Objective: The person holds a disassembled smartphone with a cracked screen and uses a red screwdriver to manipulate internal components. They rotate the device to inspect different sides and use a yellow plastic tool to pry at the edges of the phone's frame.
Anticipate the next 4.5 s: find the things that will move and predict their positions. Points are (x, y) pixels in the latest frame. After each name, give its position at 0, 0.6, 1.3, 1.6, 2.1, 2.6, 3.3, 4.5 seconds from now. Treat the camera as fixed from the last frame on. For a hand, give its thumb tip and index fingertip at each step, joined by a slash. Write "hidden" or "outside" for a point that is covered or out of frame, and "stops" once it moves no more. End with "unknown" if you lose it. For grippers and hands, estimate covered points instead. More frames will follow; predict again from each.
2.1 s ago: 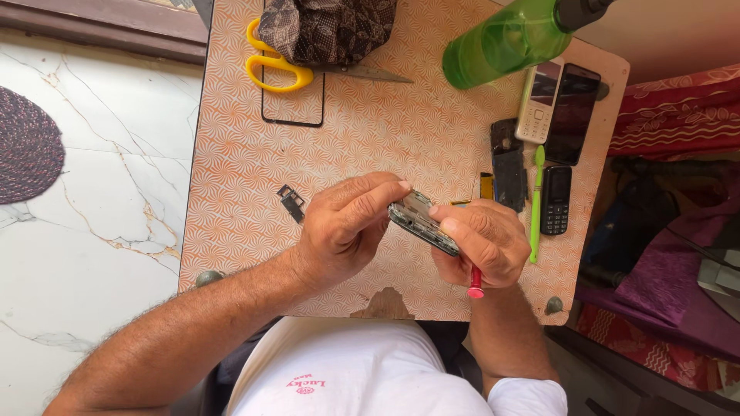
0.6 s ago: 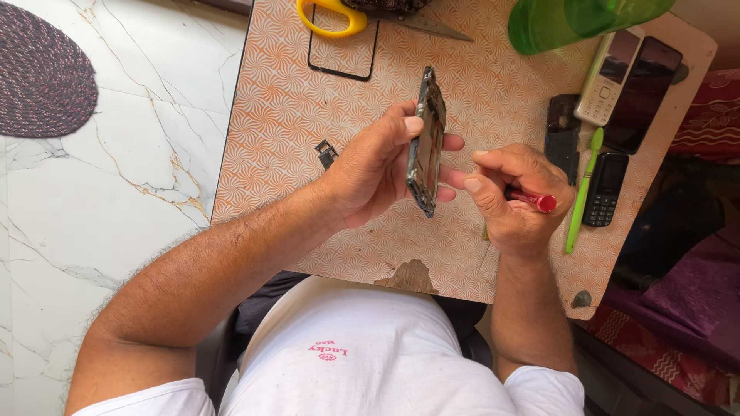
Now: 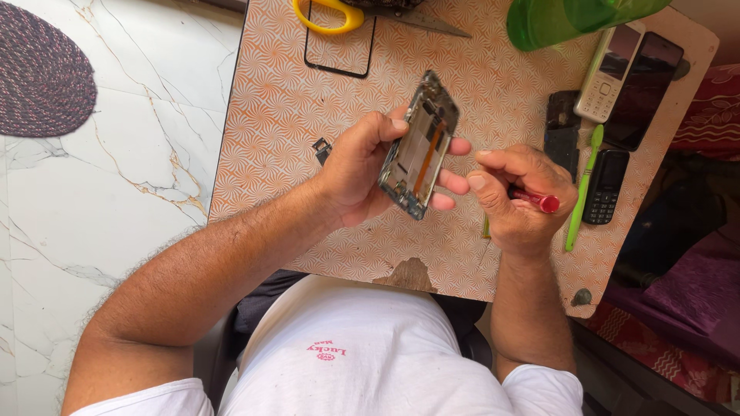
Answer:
disassembled smartphone: (419, 144) (446, 186) (459, 194) (451, 191) (451, 191) (450, 192) (450, 192) (441, 189)
red screwdriver: (530, 198) (567, 172) (573, 165) (561, 161) (561, 165) (559, 168) (553, 164) (544, 166)
left hand: (402, 122)/(449, 117) (419, 173)/(478, 172) (434, 202)/(471, 191) (426, 209)/(479, 188) (421, 206)/(482, 185) (422, 210)/(477, 197) (432, 213)/(475, 193) (434, 200)/(461, 190)
right hand: (472, 174)/(487, 158) (517, 160)/(520, 139) (528, 159)/(527, 143) (516, 153)/(514, 140) (515, 158)/(516, 140) (510, 158)/(515, 142) (506, 152)/(509, 138) (498, 146)/(502, 135)

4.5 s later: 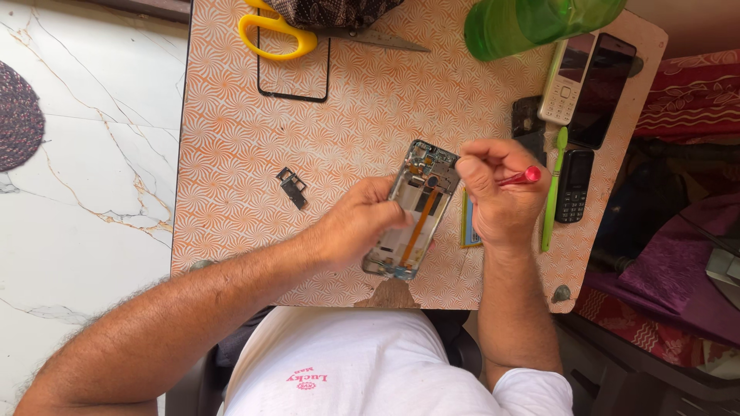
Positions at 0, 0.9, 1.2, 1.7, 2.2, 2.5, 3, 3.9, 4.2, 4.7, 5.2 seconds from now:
disassembled smartphone: (413, 209) (415, 214) (415, 213) (413, 211) (413, 207) (400, 195) (399, 193) (397, 188) stops
red screwdriver: (512, 180) (552, 204) (534, 195) (510, 201) (538, 190) (521, 184) (496, 190) (480, 172) (469, 173) (464, 174) (447, 192)
left hand: (406, 222)/(433, 207) (401, 222)/(424, 213) (400, 221)/(423, 212) (399, 221)/(425, 207) (402, 210)/(419, 201) (396, 193)/(388, 179) (387, 194)/(364, 177) (382, 234)/(385, 212) (385, 234)/(387, 213) (384, 234)/(386, 214) (379, 236)/(385, 214)
right hand: (466, 162)/(469, 151) (622, 212)/(545, 181) (569, 208)/(539, 175) (521, 215)/(512, 181) (546, 207)/(540, 170) (501, 188)/(521, 175) (474, 195)/(515, 177) (467, 177)/(517, 153) (459, 182)/(505, 162) (449, 181)/(499, 158) (438, 218)/(461, 200)

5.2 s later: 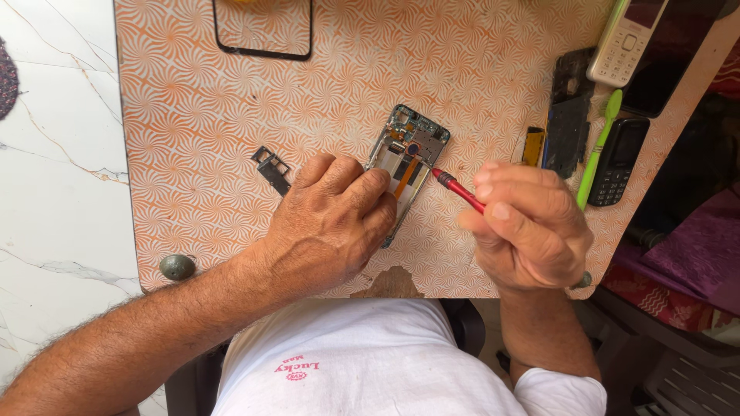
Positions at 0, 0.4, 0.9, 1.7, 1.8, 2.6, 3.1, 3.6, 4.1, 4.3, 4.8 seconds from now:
disassembled smartphone: (404, 173) (402, 172) (403, 173) (393, 171) (393, 171) (393, 171) (394, 177) (383, 187) stops
red screwdriver: (468, 196) (460, 184) (466, 192) (466, 191) (466, 189) (467, 185) (465, 188) (461, 197) (449, 195) (452, 197) (460, 189)
small black plastic phone bracket: (272, 169) (272, 169) (272, 169) (272, 169) (270, 162) (246, 131) stops
left hand: (380, 232)/(389, 205) (376, 231)/(386, 204) (378, 231)/(386, 206) (288, 184)/(244, 139) (290, 203)/(261, 147) (368, 195)/(376, 156) (375, 232)/(359, 196) (349, 398)/(345, 376) outside outside (370, 334)/(382, 325)
right hand: (453, 229)/(485, 210) (462, 209)/(478, 198) (461, 223)/(482, 206) (454, 213)/(482, 197) (454, 206)/(482, 193) (463, 199)/(485, 192) (454, 209)/(483, 196) (447, 217)/(476, 202) (443, 207)/(474, 197) (445, 209)/(473, 201) (462, 206)/(483, 194)

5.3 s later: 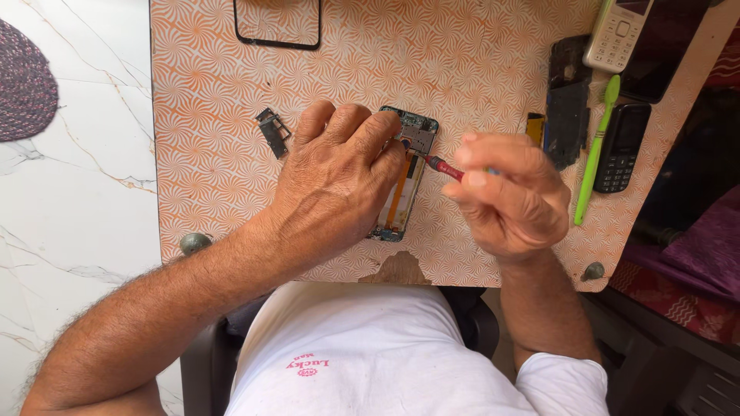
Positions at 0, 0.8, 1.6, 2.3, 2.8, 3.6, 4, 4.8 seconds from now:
disassembled smartphone: (400, 174) (398, 176) (392, 179) (399, 177) (399, 163) (377, 160) (381, 164) (388, 163)
red screwdriver: (457, 174) (459, 169) (468, 173) (525, 151) (584, 147) (496, 142) (480, 128) (484, 122)
left hand: (387, 178)/(396, 144) (387, 171)/(398, 145) (401, 178)/(401, 154) (339, 212)/(343, 207) (432, 215)/(435, 200) (392, 218)/(395, 167) (387, 210)/(384, 142) (395, 206)/(398, 143)
right hand: (445, 191)/(471, 174) (452, 180)/(478, 167) (482, 182)/(519, 165) (547, 153)/(600, 134) (592, 155)/(661, 145) (498, 156)/(554, 125) (485, 136)/(543, 112) (489, 133)/(542, 104)

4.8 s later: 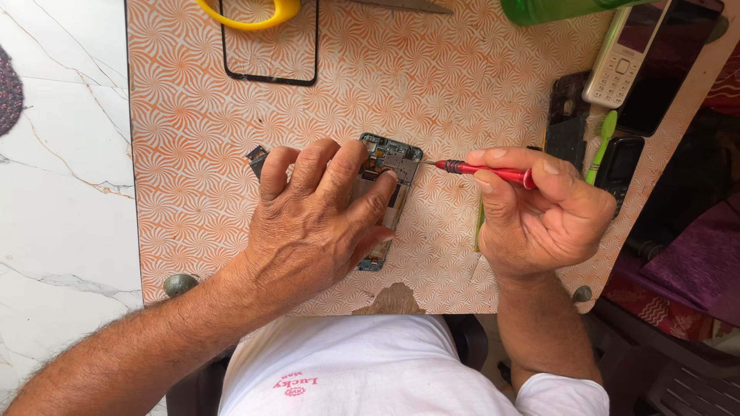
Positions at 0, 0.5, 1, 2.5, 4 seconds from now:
red screwdriver: (483, 171) (481, 169) (474, 173) (467, 178) (472, 182)
right hand: (488, 180)/(545, 160) (487, 177)/(543, 164) (475, 187)/(517, 162) (464, 187)/(483, 180) (466, 190)/(490, 182)

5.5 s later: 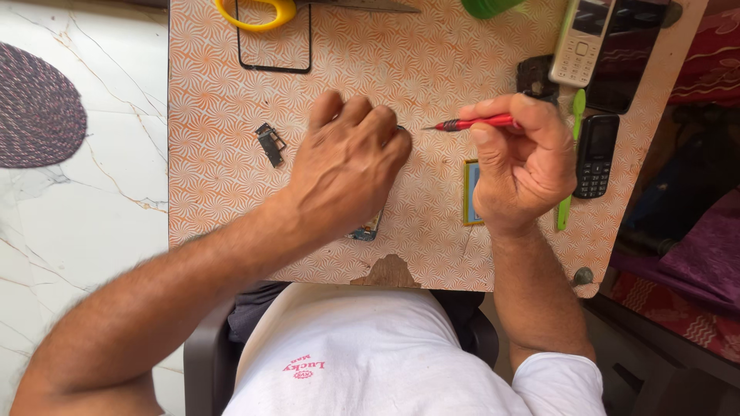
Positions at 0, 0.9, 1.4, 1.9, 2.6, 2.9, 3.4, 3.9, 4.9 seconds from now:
disassembled smartphone: (368, 185) (369, 187) (365, 187) (372, 183) (361, 166) (365, 169) (375, 194) (372, 195) (370, 189)
red screwdriver: (474, 122) (527, 147) (517, 196) (399, 252) (518, 232) (534, 222) (480, 171) (445, 144) (430, 142)
left hand: (393, 160)/(396, 145) (384, 115)/(383, 109) (383, 125)/(378, 112) (390, 114)/(383, 109) (422, 184)/(411, 182) (414, 186)/(409, 187) (372, 184)/(363, 146) (369, 195)/(366, 142) (366, 191)/(364, 138)
right hand: (477, 130)/(509, 103) (524, 149)/(580, 132) (495, 202)/(526, 179) (396, 265)/(391, 237) (505, 234)/(518, 197) (528, 212)/(546, 180) (487, 180)/(531, 163) (455, 152)/(502, 142) (435, 152)/(452, 135)

